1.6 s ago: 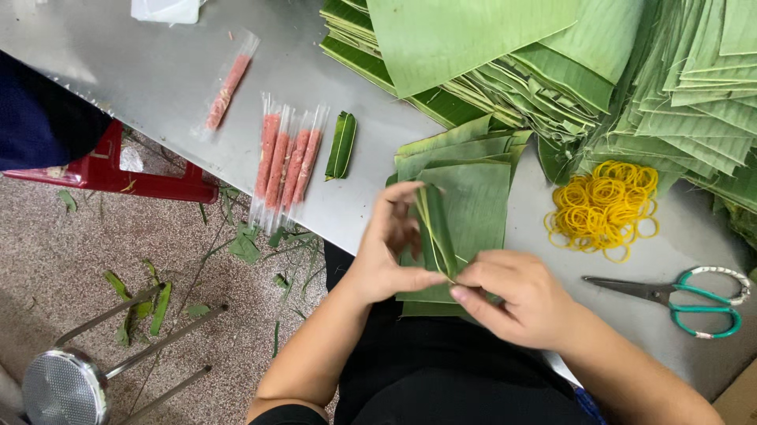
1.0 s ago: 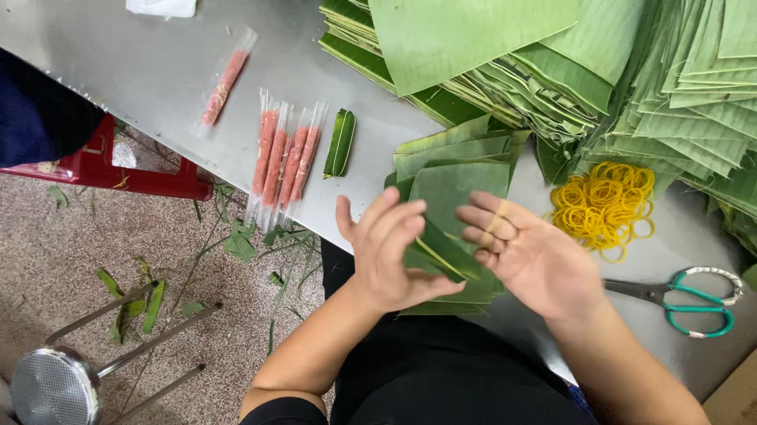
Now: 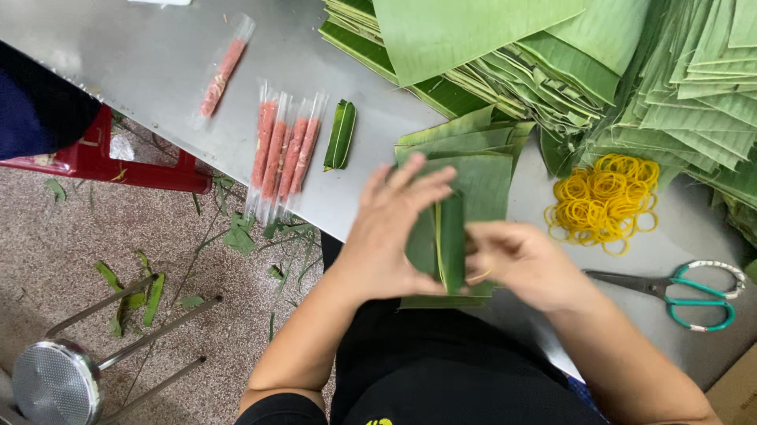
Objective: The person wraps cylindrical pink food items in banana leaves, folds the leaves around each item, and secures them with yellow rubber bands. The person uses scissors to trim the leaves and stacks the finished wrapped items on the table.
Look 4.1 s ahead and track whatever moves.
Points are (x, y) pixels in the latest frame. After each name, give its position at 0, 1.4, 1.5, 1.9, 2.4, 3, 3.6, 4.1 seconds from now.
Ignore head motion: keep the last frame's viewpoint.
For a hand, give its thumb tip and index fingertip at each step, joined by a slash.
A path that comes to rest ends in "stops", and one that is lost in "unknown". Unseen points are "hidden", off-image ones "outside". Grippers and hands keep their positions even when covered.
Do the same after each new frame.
banana leaf wrapped roll: (450, 242) hidden hidden (351, 140) stops
light green banana leaf sheet: (471, 27) (420, 87) (418, 110) (366, 168) (428, 174) (409, 189) (189, 193) (430, 227)
yellow rubber band: (440, 242) hidden hidden hidden hidden hidden (351, 140) (351, 140)
left hand: (458, 296)/(448, 199) (363, 158)/(381, 133) (376, 156)/(384, 136) (320, 152)/(341, 134) (409, 196)/(412, 172) (361, 171)/(397, 146) (128, 209)/(144, 174) (391, 270)/(402, 243)
right hand: (475, 265)/(452, 245) (431, 176)/(429, 183) (437, 193)/(430, 192) (564, 177)/(550, 220) (455, 231)/(444, 220) (519, 229)/(503, 252) (552, 173)/(536, 182) (425, 245)/(418, 211)

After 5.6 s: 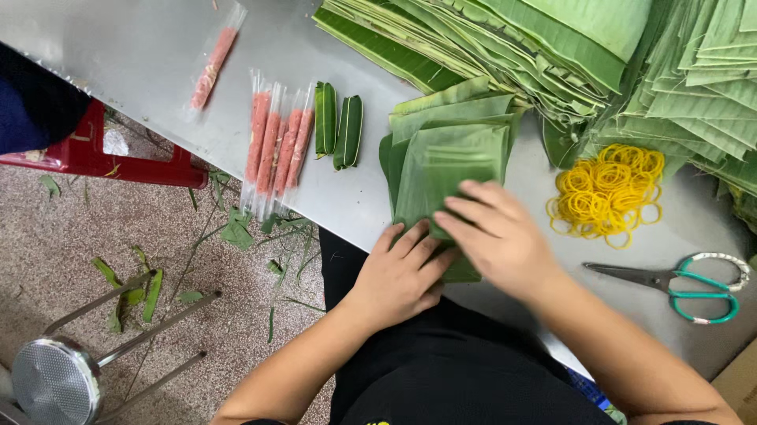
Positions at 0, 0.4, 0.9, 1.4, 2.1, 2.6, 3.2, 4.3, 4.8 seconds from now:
light green banana leaf sheet: (455, 189) (452, 189) (450, 190) (458, 191) (459, 198) (459, 187) (460, 186) (457, 222) hidden
pink sausage in plastic sleeve: (213, 67) (213, 67) (227, 69) (437, 210) (455, 219) hidden hidden hidden hidden
rectangular banana leaf wrapper: (416, 189) (416, 189) (416, 189) (416, 189) (416, 189) (416, 189) (416, 189) (462, 237) (461, 210)
left hand: (436, 289)/(453, 250) (325, 172)/(316, 146) (229, 81)/(207, 53) (429, 218)/(427, 192) (429, 222)/(422, 220) (448, 213)/(441, 198) (451, 208)/(448, 191) (441, 250)/(445, 224) (441, 225)/(443, 207)
right hand: (468, 235)/(449, 212) (445, 241)/(430, 216) (437, 246)/(429, 218) (481, 235)/(468, 220) (476, 225)/(491, 225) (474, 218)/(473, 199) (476, 217)/(470, 195) (466, 250)/(469, 223) (461, 227)/(457, 199)

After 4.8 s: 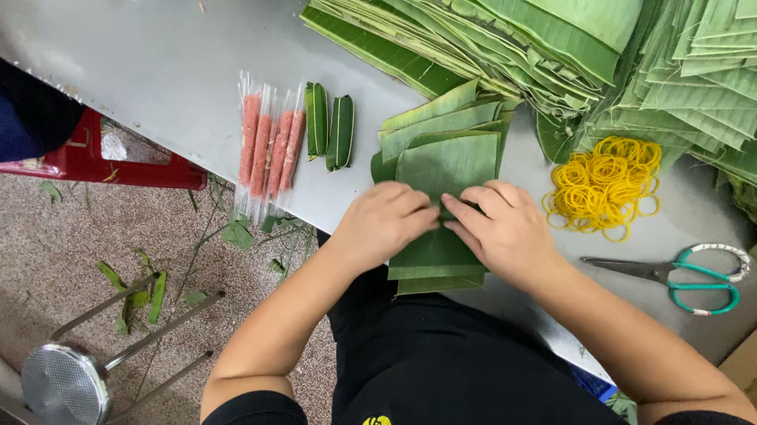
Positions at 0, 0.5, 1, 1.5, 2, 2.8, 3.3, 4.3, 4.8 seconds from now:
rectangular banana leaf wrapper: (438, 213) (439, 171) (435, 239) (430, 240) (443, 274) (474, 284) (471, 261) (500, 270) (472, 267)
yellow rubber band: hidden hidden hidden hidden hidden hidden hidden (612, 215) (493, 230)
left hand: (431, 224)/(432, 206) (424, 194)/(427, 160) (447, 260)/(448, 220) (447, 255)/(442, 198) (440, 328)/(439, 201) (443, 279)/(478, 244) (452, 316)/(465, 223) (476, 319)/(481, 226) (447, 318)/(468, 215)
right hand: (451, 225)/(445, 198) (447, 193)/(447, 166) (462, 229)/(448, 194) (451, 291)/(431, 237) (463, 321)/(451, 257) (458, 279)/(448, 266) (493, 256)/(478, 227) (581, 210)/(594, 211) (506, 252)/(509, 240)

